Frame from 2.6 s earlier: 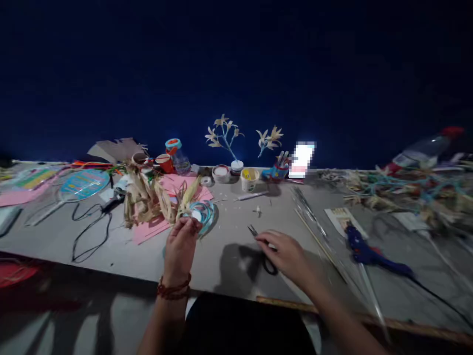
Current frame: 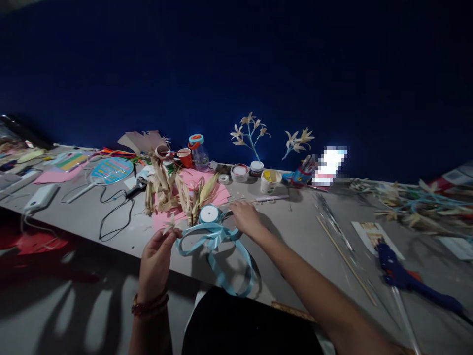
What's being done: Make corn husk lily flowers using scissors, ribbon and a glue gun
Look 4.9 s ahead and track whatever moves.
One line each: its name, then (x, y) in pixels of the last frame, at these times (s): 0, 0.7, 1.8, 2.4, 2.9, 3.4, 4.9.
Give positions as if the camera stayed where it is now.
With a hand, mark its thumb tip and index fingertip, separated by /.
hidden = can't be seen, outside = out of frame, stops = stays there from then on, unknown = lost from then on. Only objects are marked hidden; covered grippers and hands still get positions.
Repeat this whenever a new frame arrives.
corn husk lily flower: (170, 229) (216, 239) (302, 277) (229, 220) (292, 241) (298, 240) (298, 235)
light blue ribbon with spool: (214, 237) (219, 246) (243, 249) (256, 264) (243, 254) (246, 251) (239, 252)
blue hot glue gun: (403, 277) (403, 277) (403, 277) (403, 277) (403, 277) (403, 277) (400, 312)
left hand: (174, 233)/(173, 233) (214, 244)/(214, 244) (290, 273)/(288, 278) (225, 227)/(224, 227) (292, 250)/(287, 250) (302, 250)/(295, 250) (300, 244)/(296, 247)
right hand: (234, 216)/(228, 210) (247, 213)/(247, 212) (309, 257)/(300, 258) (314, 257)/(309, 253) (307, 260)/(306, 252) (311, 269)/(311, 260) (367, 302)/(368, 290)

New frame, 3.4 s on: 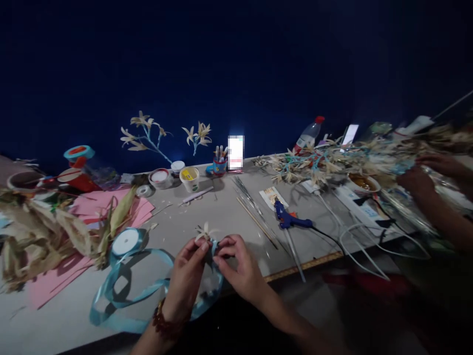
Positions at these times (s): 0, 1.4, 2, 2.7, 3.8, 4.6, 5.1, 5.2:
light blue ribbon with spool: (140, 281) (132, 288) (126, 294) stops
blue hot glue gun: (287, 219) (272, 256) (242, 266) (242, 265) (241, 266) (240, 267) (246, 261) (249, 257)
right hand: (221, 255)/(220, 246) (256, 260)/(256, 249) (235, 272)/(233, 260) (235, 268)/(236, 264) (235, 267)/(238, 267) (235, 269)/(239, 270) (237, 264)/(242, 265) (238, 262)/(242, 260)

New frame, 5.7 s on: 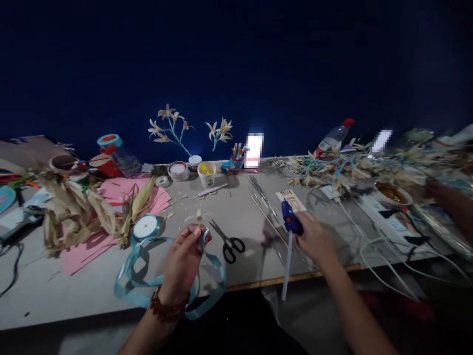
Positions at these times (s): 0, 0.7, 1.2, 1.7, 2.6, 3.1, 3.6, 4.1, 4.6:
corn husk lily flower: (200, 218) (200, 218) (197, 221) (196, 219) (208, 223) (211, 224) stops
light blue ribbon with spool: (145, 270) (143, 273) (137, 275) (139, 273) (136, 278) (131, 278) stops
blue hot glue gun: (291, 219) (308, 226) stops
left hand: (201, 229)/(201, 232) (201, 229)/(200, 231) (194, 233)/(194, 235) (197, 231)/(197, 232) (207, 234)/(206, 235) (210, 235)/(208, 237) stops
right hand: (294, 228)/(292, 217) (317, 224)/(312, 220) (236, 225)/(230, 222) (260, 233)/(256, 225) (220, 239)/(224, 234) (216, 235)/(220, 234) (216, 234)/(219, 233) stops

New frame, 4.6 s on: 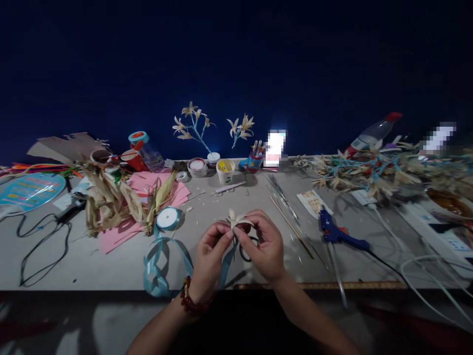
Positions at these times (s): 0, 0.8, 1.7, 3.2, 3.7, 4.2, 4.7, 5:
left hand: (232, 232)/(230, 234) (232, 232)/(231, 234) (235, 233)/(232, 229) (227, 238)/(228, 236) (233, 240)/(234, 241) (235, 238)/(237, 238) (236, 237)/(238, 238) (233, 235)/(234, 236)

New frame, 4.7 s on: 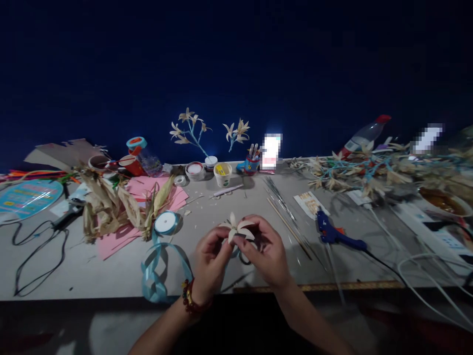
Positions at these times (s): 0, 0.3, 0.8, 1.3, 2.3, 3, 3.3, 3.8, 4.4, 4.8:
corn husk lily flower: (236, 229) (233, 227) (232, 227) (227, 226) (224, 221) (225, 224) (225, 224) (224, 223) (220, 221) (226, 223)
left hand: (233, 239)/(235, 240) (229, 237)/(231, 238) (228, 236)/(231, 238) (227, 237)/(227, 237) (224, 231)/(224, 235) (224, 233)/(222, 237) (226, 233)/(223, 236) (225, 234)/(222, 237) (221, 232)/(219, 236) (227, 231)/(225, 235)
right hand: (237, 235)/(240, 229) (239, 232)/(239, 231) (237, 232)/(237, 232) (235, 231)/(235, 232) (233, 238)/(235, 239) (261, 217)/(270, 224) (250, 230)/(253, 231) (248, 230)/(251, 231) (262, 221)/(264, 227) (235, 240)/(234, 242)

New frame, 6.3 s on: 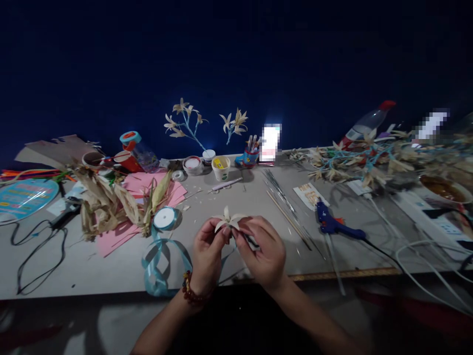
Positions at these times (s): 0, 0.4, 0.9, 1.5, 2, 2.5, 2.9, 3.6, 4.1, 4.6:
left hand: (228, 228)/(226, 231) (228, 229)/(226, 227) (226, 226)/(221, 222) (225, 226)/(219, 222) (224, 230)/(221, 223) (225, 231)/(223, 224) (227, 230)/(224, 226) (224, 228)/(219, 225) (225, 229)/(220, 225) (227, 231)/(225, 230)
right hand: (239, 233)/(232, 229) (239, 234)/(232, 231) (237, 233)/(231, 230) (237, 238)/(226, 228) (232, 230)/(232, 228) stops

